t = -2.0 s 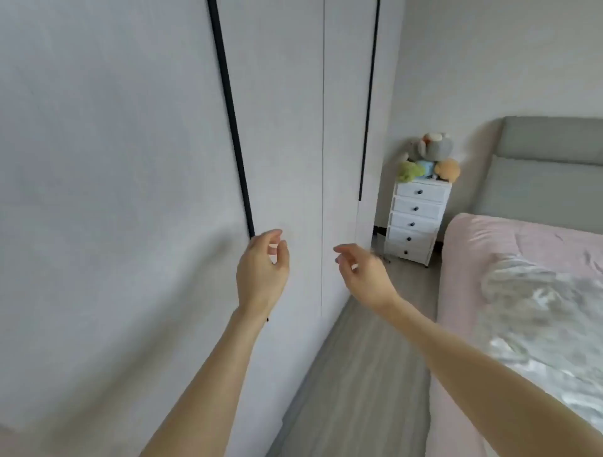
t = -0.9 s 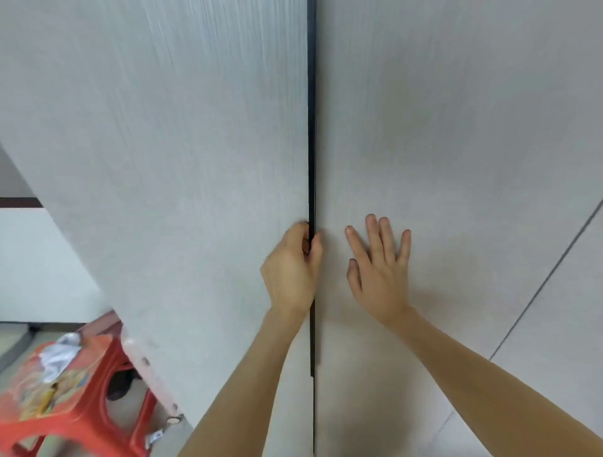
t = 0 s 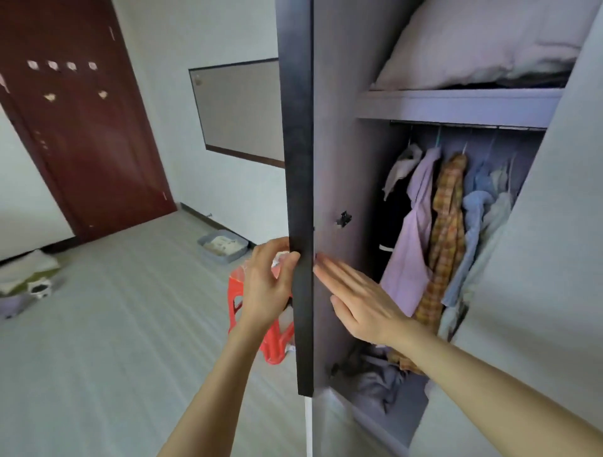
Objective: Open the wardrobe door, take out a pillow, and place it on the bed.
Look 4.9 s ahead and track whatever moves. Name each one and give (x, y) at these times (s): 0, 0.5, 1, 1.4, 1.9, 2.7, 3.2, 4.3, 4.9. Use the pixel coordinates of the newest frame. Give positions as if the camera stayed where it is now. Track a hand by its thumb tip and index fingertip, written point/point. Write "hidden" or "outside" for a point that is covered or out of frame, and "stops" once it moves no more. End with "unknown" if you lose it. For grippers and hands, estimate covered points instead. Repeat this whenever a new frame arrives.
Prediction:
grey wardrobe door with long black handle: (318, 207) (263, 186) (357, 73) stops
plain grey wardrobe door without handle: (537, 297) (537, 297) (537, 297) (537, 297) outside outside hidden hidden hidden
pale pink pillow with bow patch: (490, 42) (490, 42) (490, 42) (490, 42) (490, 42) (490, 42) (490, 42) outside outside
left hand: (295, 251)/(297, 243) (207, 226)/(201, 202) (341, 234)/(345, 217) (543, 147)/(539, 107) (567, 125)/outside unknown
right hand: (332, 293)/(316, 259) (257, 265)/(240, 240) (412, 247)/(396, 237) outside outside outside unknown

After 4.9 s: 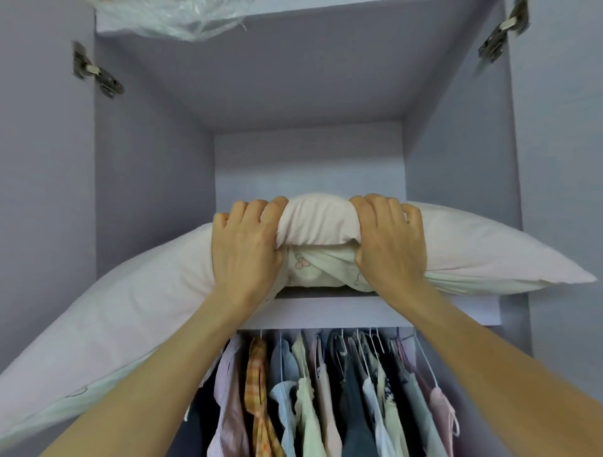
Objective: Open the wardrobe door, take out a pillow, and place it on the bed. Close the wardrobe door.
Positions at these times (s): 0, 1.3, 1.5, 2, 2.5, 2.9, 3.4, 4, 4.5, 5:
grey wardrobe door with long black handle: (42, 188) (42, 188) (42, 188) (42, 188) (42, 188) outside outside (199, 363) (177, 361) outside

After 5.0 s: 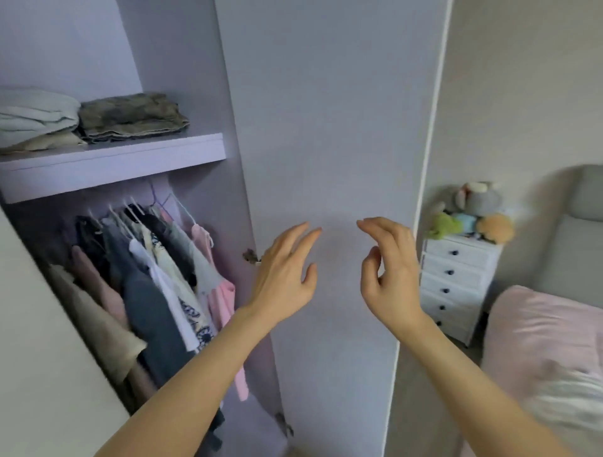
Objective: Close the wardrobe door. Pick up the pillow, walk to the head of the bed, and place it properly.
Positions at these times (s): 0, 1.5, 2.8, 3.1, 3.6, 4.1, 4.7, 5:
plain grey wardrobe door without handle: (330, 203) (155, 173) (165, 338) hidden hidden hidden hidden hidden
left hand: (311, 263)/(315, 228) (22, 215)/(4, 214) outside unknown
right hand: (377, 249)/(362, 219) (118, 280)/(74, 247) outside unknown

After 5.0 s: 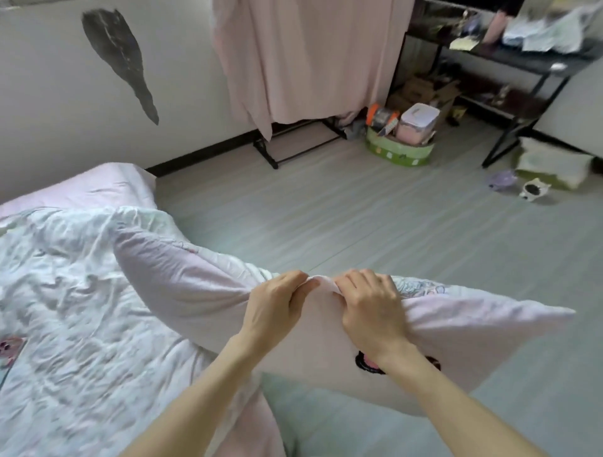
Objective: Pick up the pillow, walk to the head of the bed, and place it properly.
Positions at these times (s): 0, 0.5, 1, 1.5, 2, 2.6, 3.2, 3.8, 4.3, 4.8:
pale pink pillow with bow patch: (316, 335) (367, 230) (287, 128) (248, 95) (154, 80) (61, 69) outside outside outside outside
left hand: (310, 278)/(295, 296) (317, 204)/(308, 203) (299, 113)/(298, 110) (224, 75)/(222, 82) (126, 68)/(128, 72) (27, 57)/(25, 58) outside outside outside outside
right hand: (350, 296)/(339, 293) (389, 184)/(376, 182) (338, 125)/(334, 114) (265, 83)/(263, 78) (166, 56)/(165, 61) (57, 44)/(57, 45) outside outside outside outside

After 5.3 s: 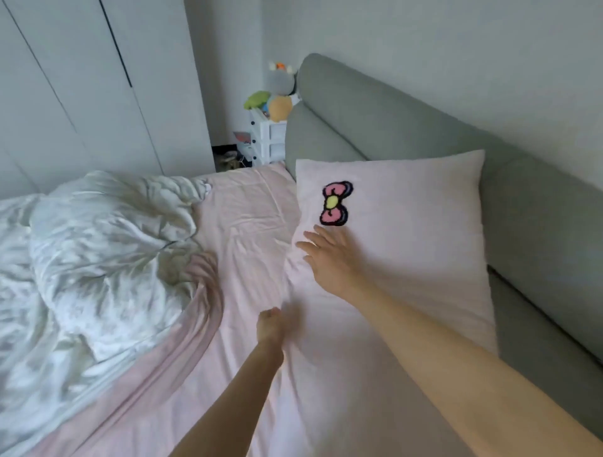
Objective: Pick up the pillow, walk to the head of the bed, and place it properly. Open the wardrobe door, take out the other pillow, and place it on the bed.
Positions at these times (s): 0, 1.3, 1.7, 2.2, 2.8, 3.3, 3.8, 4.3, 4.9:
pale pink pillow with bow patch: (391, 316) (347, 343) (337, 352) (346, 350) (362, 366) (356, 359) (356, 359) hidden hidden
left hand: (279, 309)/(279, 313) (306, 352)/(305, 361) (320, 399)/(287, 387) (347, 395)/(319, 375) (352, 423)/(311, 406) outside outside unknown
right hand: (309, 255)/(298, 242) (411, 318)/(411, 318) (426, 383)/(434, 373) (429, 369)/(433, 377) (428, 411)/(435, 389) outside/(419, 428) outside unknown

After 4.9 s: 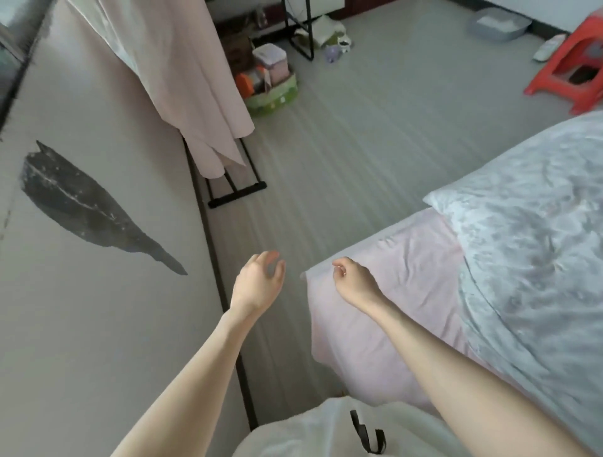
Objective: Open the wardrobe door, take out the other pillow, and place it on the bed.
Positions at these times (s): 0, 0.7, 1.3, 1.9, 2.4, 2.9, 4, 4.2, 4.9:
left hand: (280, 262)/(276, 253) (276, 90)/(278, 93) outside outside outside outside outside outside unknown
right hand: (339, 268)/(333, 262) (315, 97)/(314, 98) (468, 13)/(468, 17) outside outside outside outside outside unknown

